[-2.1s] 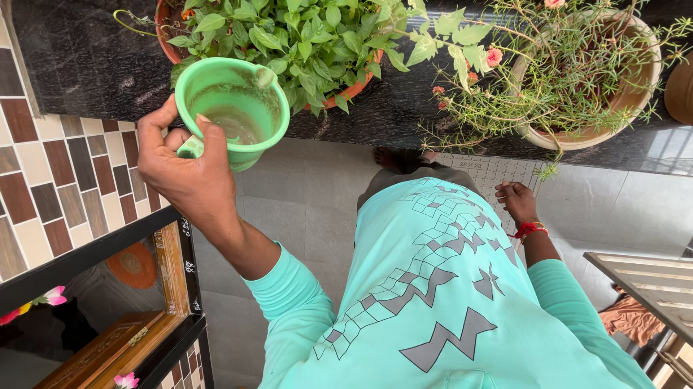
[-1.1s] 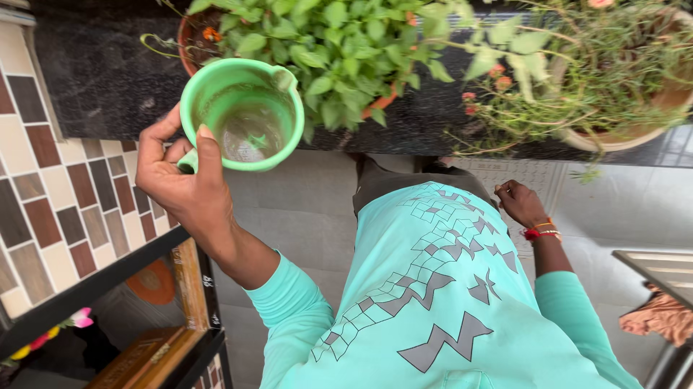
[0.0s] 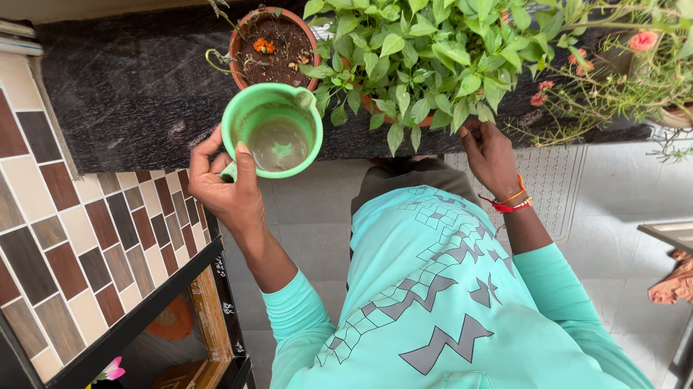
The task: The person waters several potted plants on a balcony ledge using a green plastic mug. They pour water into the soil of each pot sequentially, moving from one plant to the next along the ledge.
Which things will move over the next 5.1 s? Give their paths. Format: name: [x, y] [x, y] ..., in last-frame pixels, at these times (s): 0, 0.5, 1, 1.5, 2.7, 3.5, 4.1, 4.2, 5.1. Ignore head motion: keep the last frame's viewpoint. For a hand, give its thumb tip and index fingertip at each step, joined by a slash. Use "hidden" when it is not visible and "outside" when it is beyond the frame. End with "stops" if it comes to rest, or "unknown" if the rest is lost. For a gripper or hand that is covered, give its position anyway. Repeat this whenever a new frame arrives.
green plastic mug: [272, 132] [284, 129] [286, 117] [311, 79] [305, 74] [226, 108] [218, 112] [218, 110] [252, 38]
left hand: [243, 143]/[223, 128] [259, 142]/[245, 132] [264, 125]/[246, 107] [292, 80]/[278, 54] [284, 72]/[272, 46] [199, 114]/[180, 94] [192, 120]/[173, 99] [193, 120]/[176, 99] [231, 36]/[216, 3]
right hand: [462, 131]/[469, 132] [458, 127]/[466, 117] [453, 143]/[460, 143] [441, 151]/[444, 147] [439, 153]/[445, 154] [438, 140]/[435, 141] [422, 129]/[418, 128] [418, 128]/[415, 127] [414, 129]/[403, 129]

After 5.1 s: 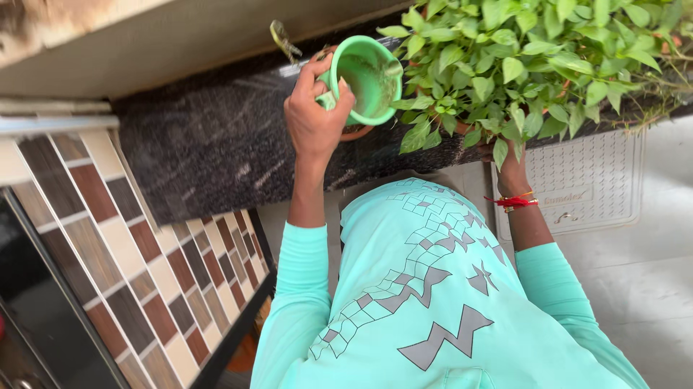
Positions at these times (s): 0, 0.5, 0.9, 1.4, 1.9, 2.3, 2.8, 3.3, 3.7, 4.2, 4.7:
green plastic mug: [364, 81] [390, 51] [390, 46] [391, 43] [388, 43] [383, 40] [380, 43] [376, 46] stops
left hand: [344, 84]/[330, 58] [382, 47]/[375, 13] [383, 39]/[377, 9] [385, 37]/[381, 7] [381, 38]/[376, 7] [376, 35]/[370, 5] [372, 37]/[366, 7] [370, 42]/[364, 12] [365, 41]/[359, 10] [364, 40]/[357, 8] [366, 42]/[361, 13]
right hand: [507, 128]/[491, 130] [486, 135]/[487, 123] [479, 137]/[489, 115] [487, 126]/[481, 121] [485, 127]/[478, 122] [499, 122]/[495, 115] [499, 122]/[497, 115] [495, 123]/[493, 117] [495, 121]/[491, 122] [495, 121]/[493, 118] [494, 120]/[491, 116]

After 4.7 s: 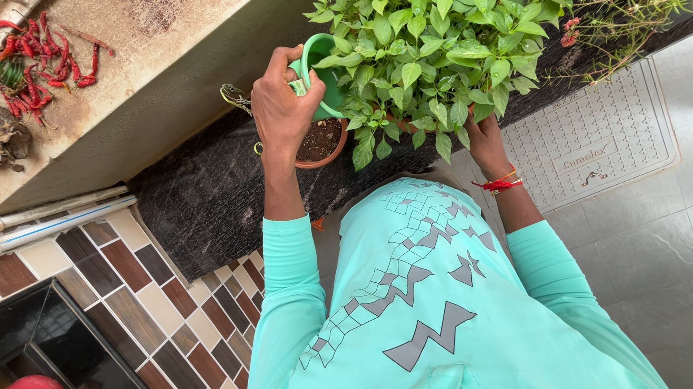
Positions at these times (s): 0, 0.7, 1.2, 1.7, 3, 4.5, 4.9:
green plastic mug: [321, 77] [321, 76] [319, 76] [322, 76] [323, 77] [345, 133] [347, 127]
left hand: [312, 74]/[301, 50] [313, 74]/[302, 50] [311, 74]/[300, 50] [312, 73]/[302, 49] [313, 74]/[302, 50] [337, 132]/[322, 117] [340, 126]/[325, 109]

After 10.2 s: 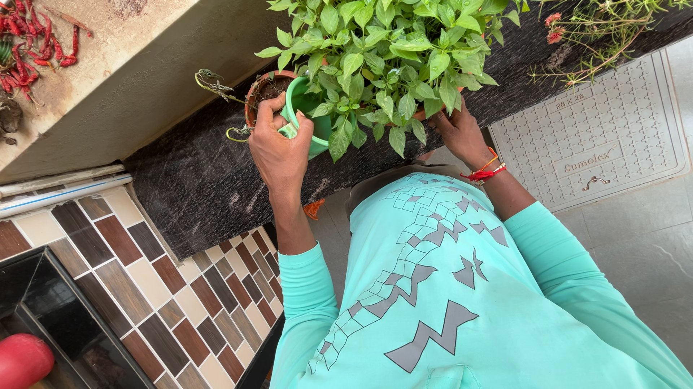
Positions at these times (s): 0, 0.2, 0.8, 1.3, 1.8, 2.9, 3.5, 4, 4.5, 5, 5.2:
green plastic mug: [309, 117] [308, 117] [308, 116] [308, 116] [309, 110] [310, 100] [306, 100] [312, 95] [310, 96] [277, 147] [260, 176]
left hand: [300, 115]/[287, 96] [300, 116]/[287, 97] [301, 115]/[286, 97] [300, 114]/[288, 95] [302, 106]/[290, 89] [301, 93]/[290, 76] [296, 95]/[285, 77] [301, 89]/[290, 69] [298, 91]/[287, 70] [252, 150]/[239, 136] [240, 177]/[224, 172]
right hand: [436, 110]/[443, 96] [436, 109]/[443, 97] [436, 109]/[441, 97] [436, 111]/[442, 101] [436, 111]/[443, 96] [437, 111]/[445, 97] [436, 109]/[446, 94] [438, 109]/[448, 95] [436, 110]/[445, 96] [448, 120]/[442, 120] [455, 129]/[441, 127]

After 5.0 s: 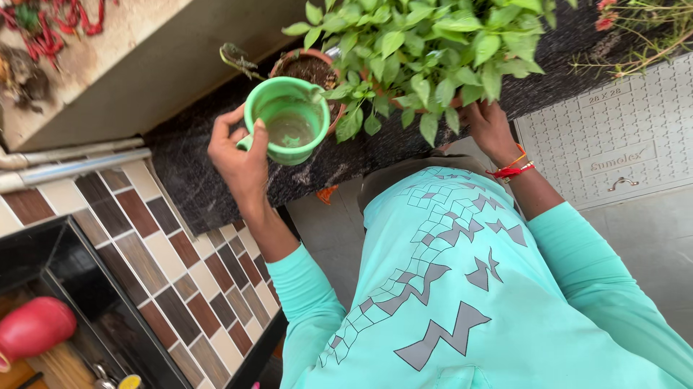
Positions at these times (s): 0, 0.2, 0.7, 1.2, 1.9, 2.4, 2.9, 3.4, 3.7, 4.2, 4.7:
green plastic mug: [287, 119] [268, 150] [269, 173] [260, 177] [267, 163] [270, 160] stops
left hand: [261, 121]/[247, 105] [248, 150]/[231, 144] [251, 179]/[237, 167] [246, 182]/[231, 165] [253, 169]/[235, 154] [257, 167]/[240, 153] [257, 163]/[241, 150] [257, 162]/[241, 149] stops
right hand: [470, 100]/[463, 100] [477, 109]/[462, 107] [420, 144]/[423, 150] [359, 124]/[371, 133] [356, 112]/[365, 122] [360, 114]/[370, 122] stops

